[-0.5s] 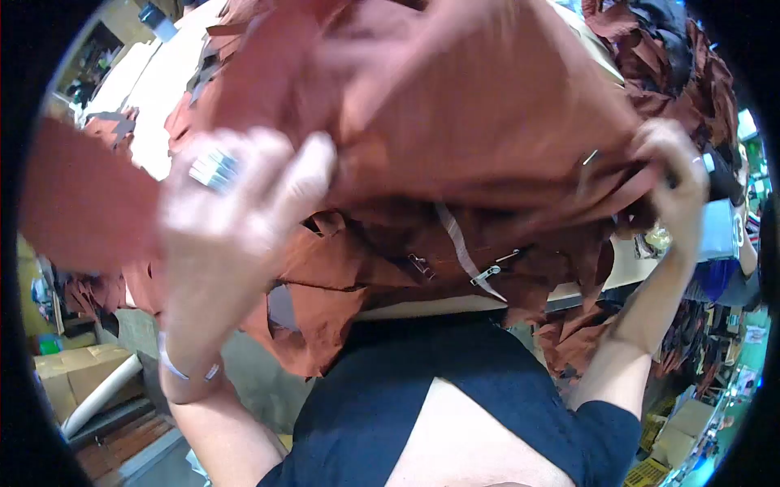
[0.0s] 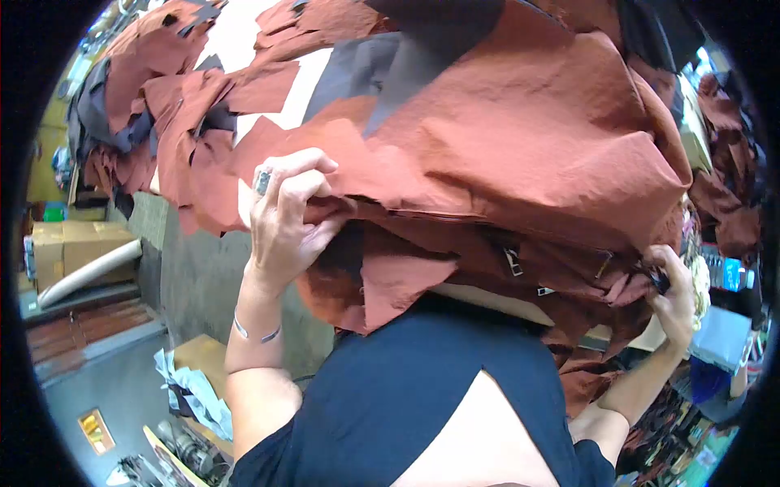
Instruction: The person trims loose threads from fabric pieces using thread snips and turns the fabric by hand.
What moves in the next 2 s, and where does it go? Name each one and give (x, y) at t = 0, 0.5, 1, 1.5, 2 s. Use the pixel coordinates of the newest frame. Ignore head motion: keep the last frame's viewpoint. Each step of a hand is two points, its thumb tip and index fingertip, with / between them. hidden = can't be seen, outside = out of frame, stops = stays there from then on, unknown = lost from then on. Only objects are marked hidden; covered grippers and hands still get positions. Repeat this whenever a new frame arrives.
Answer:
rust-brown fabric piece with dark lining: (512, 152) (440, 154) (423, 154) (410, 150) (410, 150)
rust-brown fabric piece with dark lining: (201, 128) (201, 128) (214, 122) (191, 95) (274, 58)
thread snips: (658, 279) (550, 218) (546, 214) (494, 122) (401, 16)
left hand: (349, 206)/(325, 183) (354, 207)/(349, 199) (187, 115)/(179, 119) unknown
right hand: (652, 293)/(652, 260) (563, 217)/(540, 170) (545, 219)/(528, 178) (537, 198)/(514, 162) (355, 41)/outside

